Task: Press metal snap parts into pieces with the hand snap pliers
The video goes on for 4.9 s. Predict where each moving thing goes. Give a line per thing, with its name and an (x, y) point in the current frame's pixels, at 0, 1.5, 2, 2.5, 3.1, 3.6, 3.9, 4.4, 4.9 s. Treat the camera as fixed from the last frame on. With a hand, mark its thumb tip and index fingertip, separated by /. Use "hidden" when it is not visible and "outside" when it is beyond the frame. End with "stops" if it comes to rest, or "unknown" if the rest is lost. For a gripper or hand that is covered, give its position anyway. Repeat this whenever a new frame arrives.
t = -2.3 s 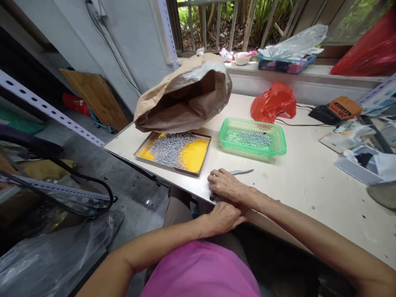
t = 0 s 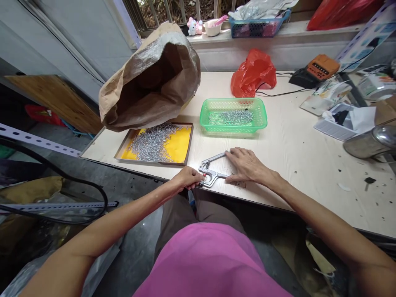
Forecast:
silver hand snap pliers: (214, 173) (225, 173) (213, 171) (210, 173) (209, 175) (209, 172) (213, 171) stops
left hand: (207, 178)/(200, 183) (231, 176)/(226, 172) (232, 181)/(236, 174) (236, 195)/(237, 191) (163, 147)/(164, 151) (175, 147)/(176, 149) (202, 171)/(202, 173) (205, 173)/(203, 177) (204, 175)/(202, 179)
right hand: (226, 180)/(225, 154) (232, 175)/(233, 175) (235, 161)/(234, 158) (203, 173)/(204, 174) (208, 130)/(209, 132) (222, 175)/(220, 173) stops

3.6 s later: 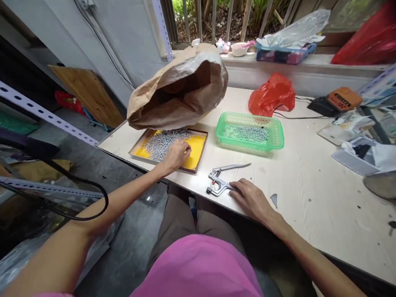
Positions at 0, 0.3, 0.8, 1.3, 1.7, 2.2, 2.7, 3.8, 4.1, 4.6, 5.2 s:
silver hand snap pliers: (222, 182) (225, 182) (226, 182) (226, 183) (226, 182) (229, 182) (236, 182) (224, 181) stops
left hand: (190, 152)/(190, 154) (213, 180)/(212, 183) (216, 183)/(212, 186) (214, 184)/(211, 188) (215, 184)/(210, 188) (224, 186)/(224, 178) (239, 190)/(239, 177) (246, 203)/(247, 191) (243, 206)/(243, 196) (186, 144)/(184, 147) (181, 141)/(183, 143)
right hand: (234, 188)/(231, 186) (235, 188)/(232, 186) (235, 188)/(233, 187) (234, 189)/(234, 185) (234, 193)/(238, 164) (235, 189)/(240, 178) (243, 192)/(245, 179) (226, 171)/(223, 169) (206, 185)/(207, 186) (251, 131)/(252, 124) (237, 188)/(232, 188)

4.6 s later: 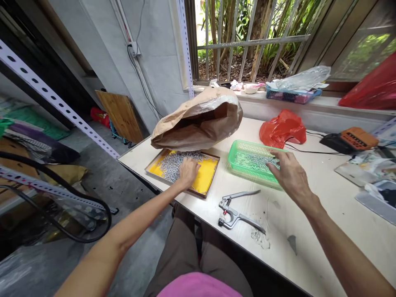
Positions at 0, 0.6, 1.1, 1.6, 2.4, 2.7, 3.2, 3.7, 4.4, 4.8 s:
silver hand snap pliers: (235, 214) (236, 214) (238, 213) (238, 211) (238, 211) (237, 211) (245, 210) (249, 210) (235, 208) (236, 212)
left hand: (201, 166)/(198, 169) (196, 163)/(197, 164) (223, 208)/(221, 210) (228, 212)/(222, 217) (228, 214)/(222, 218) (228, 214)/(222, 219) (246, 219)/(251, 203) (253, 216)/(249, 210) (266, 244)/(270, 231) (262, 263)/(260, 254)
right hand: (267, 163)/(268, 156) (252, 222)/(246, 221) (250, 222)/(245, 216) (252, 219)/(245, 214) (248, 223)/(248, 191) (248, 221)/(252, 202) (252, 224)/(255, 205) (256, 216)/(259, 217) (259, 192)/(259, 191) (221, 209)/(222, 212)

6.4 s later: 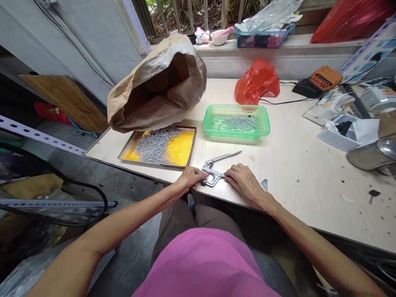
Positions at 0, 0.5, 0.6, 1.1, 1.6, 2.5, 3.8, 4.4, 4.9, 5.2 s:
silver hand snap pliers: (217, 174) (220, 175) (221, 176) (221, 176) (221, 176) (231, 171) (218, 180) (215, 179) stops
left hand: (210, 175)/(204, 180) (214, 178)/(208, 184) (214, 179)/(209, 185) (213, 181)/(209, 187) (214, 182)/(209, 186) (232, 180)/(233, 164) (241, 213)/(238, 196) (241, 209)/(239, 191) (237, 199)/(237, 184) (170, 159)/(171, 163)
right hand: (226, 177)/(226, 178) (230, 177)/(230, 178) (230, 177)/(230, 178) (229, 183)/(227, 160) (230, 183)/(227, 156) (238, 182)/(235, 165) (203, 185)/(204, 186) (237, 134)/(234, 130) (229, 156)/(228, 157) (228, 177)/(226, 177)

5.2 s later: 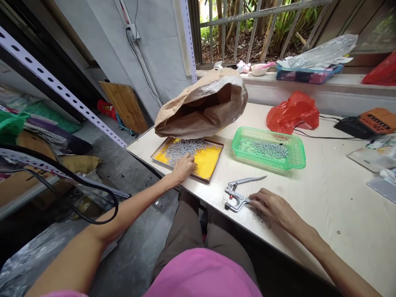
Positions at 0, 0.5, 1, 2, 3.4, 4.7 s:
silver hand snap pliers: (239, 196) (241, 196) (243, 196) (244, 197) (244, 197) (257, 199)
left hand: (197, 167)/(196, 171) (202, 165)/(197, 170) (237, 197)/(229, 201) (236, 203)/(228, 204) (237, 202)/(229, 204) (260, 209)/(260, 196)
right hand: (253, 200)/(250, 200) (254, 202)/(251, 203) (254, 201)/(253, 204) (254, 208)/(253, 176) (254, 207)/(256, 184) (261, 210)/(266, 201)

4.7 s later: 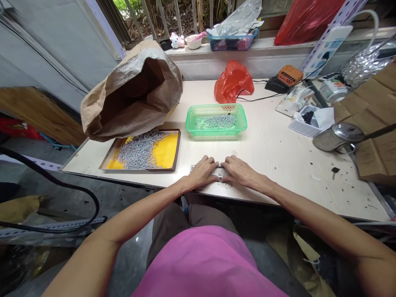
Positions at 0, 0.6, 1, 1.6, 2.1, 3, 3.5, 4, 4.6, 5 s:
silver hand snap pliers: (215, 172) (206, 167) (201, 170) (197, 174) (197, 173) (207, 173) (208, 174) (208, 175) (213, 169) (216, 168)
left hand: (220, 179)/(218, 168) (219, 176)/(223, 172) (221, 181)/(227, 179) (155, 162)/(153, 165) (155, 159)/(153, 160) (202, 175)/(197, 182) (202, 181)/(196, 185) (202, 182)/(197, 187) (214, 179)/(214, 164) (216, 174)/(216, 167)
right hand: (222, 179)/(224, 170) (222, 169)/(223, 163) (214, 154)/(214, 154) (192, 137)/(191, 137) (205, 174)/(205, 173) (219, 174)/(220, 178) (218, 177)/(218, 174) (219, 178)/(213, 154) (220, 177)/(219, 164) (221, 174)/(223, 168)

